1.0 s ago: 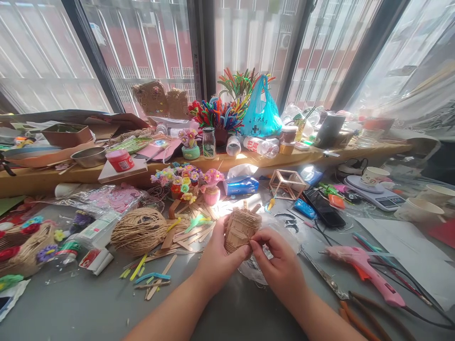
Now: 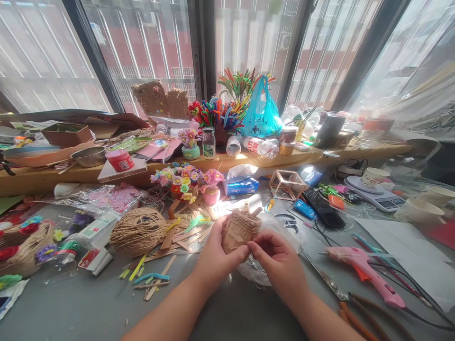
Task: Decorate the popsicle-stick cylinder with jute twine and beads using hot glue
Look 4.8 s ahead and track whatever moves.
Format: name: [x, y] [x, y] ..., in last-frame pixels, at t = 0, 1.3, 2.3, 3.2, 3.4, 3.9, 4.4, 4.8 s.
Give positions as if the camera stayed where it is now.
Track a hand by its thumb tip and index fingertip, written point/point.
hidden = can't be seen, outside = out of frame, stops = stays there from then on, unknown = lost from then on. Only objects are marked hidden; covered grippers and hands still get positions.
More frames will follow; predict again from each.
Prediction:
left hand: [249, 246]/[234, 218] [240, 230]/[234, 217] [240, 230]/[235, 217] [248, 240]/[236, 217] [249, 242]/[236, 217] [245, 238]/[237, 217] [247, 240]/[238, 218] [241, 235]/[238, 217]
right hand: [249, 242]/[253, 248] [248, 253]/[237, 238] [250, 249]/[241, 236] [253, 245]/[251, 248] [254, 245]/[253, 248] [259, 239]/[257, 240] [258, 238]/[256, 241] [260, 242]/[252, 236]

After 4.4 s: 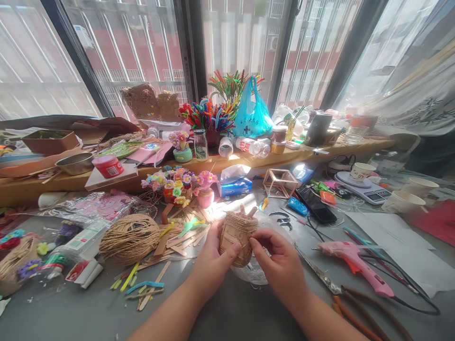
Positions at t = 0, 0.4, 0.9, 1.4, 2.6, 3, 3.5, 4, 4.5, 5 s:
twine-wrapped popsicle-stick cylinder: [237, 238] [237, 237] [237, 237] [236, 236] [231, 228] [231, 224] [229, 222] [230, 223] [227, 224] [235, 232]
left hand: [241, 241]/[232, 220] [234, 237]/[232, 219] [221, 227]/[234, 215] [222, 228]/[231, 219] [224, 234]/[222, 215] [231, 231]/[222, 212] [234, 233]/[219, 210] [238, 238]/[220, 211] [236, 236]/[218, 213] [247, 250]/[228, 215]
right hand: [252, 239]/[250, 242] [254, 243]/[245, 238] [254, 244]/[244, 238] [253, 245]/[243, 236] [254, 243]/[254, 244] [244, 244]/[242, 224] [244, 243]/[240, 223] [246, 242]/[241, 223] [245, 243]/[240, 226] [253, 239]/[250, 236]

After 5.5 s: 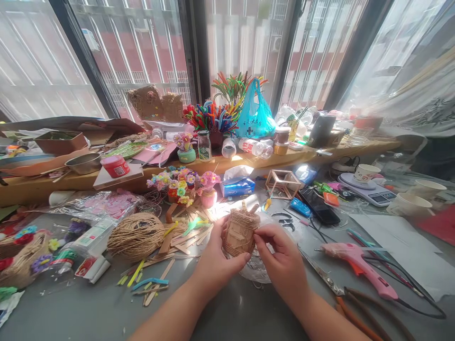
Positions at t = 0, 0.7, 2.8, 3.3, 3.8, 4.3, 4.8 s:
twine-wrapped popsicle-stick cylinder: [241, 233] [241, 234] [232, 228] [231, 228] [235, 226] stops
pink hot glue gun: [355, 260] [355, 260] [385, 250] [286, 236] [285, 246] stops
left hand: [252, 254]/[234, 216] [252, 251]/[232, 217] [231, 234]/[222, 211] [236, 236]/[223, 211] [239, 238]/[223, 211] stops
right hand: [258, 236]/[254, 236] [252, 242]/[249, 244] [351, 264]/[344, 258] [272, 246]/[263, 241] [271, 257]/[257, 237] [271, 259]/[256, 239] [272, 257]/[256, 240]

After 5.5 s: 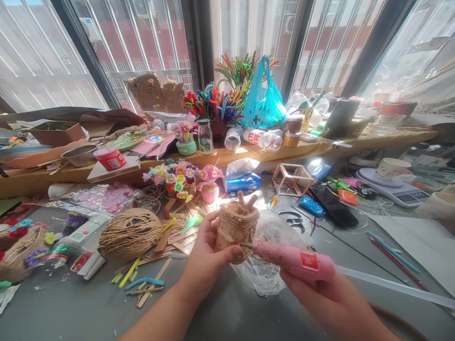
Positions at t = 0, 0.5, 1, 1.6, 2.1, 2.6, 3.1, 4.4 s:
pink hot glue gun: [297, 260] [298, 261] [303, 263] [297, 253] [295, 249] [295, 249] [294, 249] [291, 256]
left hand: [242, 247]/[225, 211] [241, 246]/[225, 211] [235, 241]/[222, 211] [234, 243]/[223, 214] [237, 247]/[227, 214] [234, 247]/[228, 213] [226, 239]/[227, 213] [220, 234]/[226, 212]
right hand: [279, 267]/[259, 247] [278, 268]/[258, 249] [277, 267]/[261, 246] [275, 256]/[265, 242] [277, 254]/[264, 238] [278, 256]/[263, 238] [275, 257]/[260, 244] [270, 261]/[261, 254]

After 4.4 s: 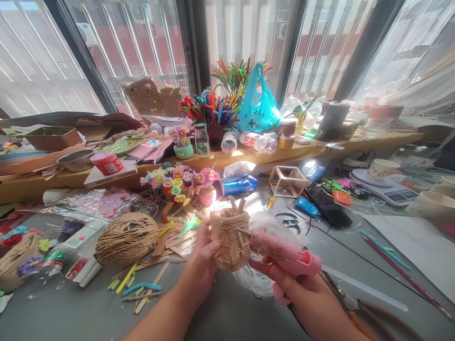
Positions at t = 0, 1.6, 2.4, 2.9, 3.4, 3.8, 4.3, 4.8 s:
twine-wrapped popsicle-stick cylinder: [230, 240] [207, 217] [212, 220] [228, 230] stops
pink hot glue gun: [287, 257] hidden [300, 296] [288, 299] stops
left hand: [217, 237]/[223, 215] [203, 220]/[196, 207] [205, 223]/[202, 208] [215, 227]/[227, 218] [216, 223]/[226, 209] [216, 225]/[226, 212] [216, 225]/[224, 211] [218, 226]/[227, 214]

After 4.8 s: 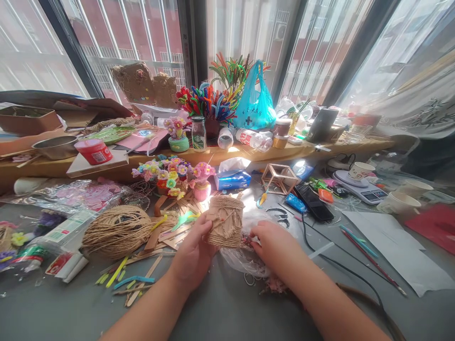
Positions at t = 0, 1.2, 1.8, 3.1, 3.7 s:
twine-wrapped popsicle-stick cylinder: [225, 222] [226, 230] [234, 239] stops
left hand: [214, 219]/[223, 207] [218, 225]/[224, 210] [232, 239]/[231, 214] stops
right hand: [254, 241]/[253, 245] [251, 235]/[252, 238] [244, 241]/[245, 246] [242, 249]/[234, 250] [242, 248]/[236, 250]

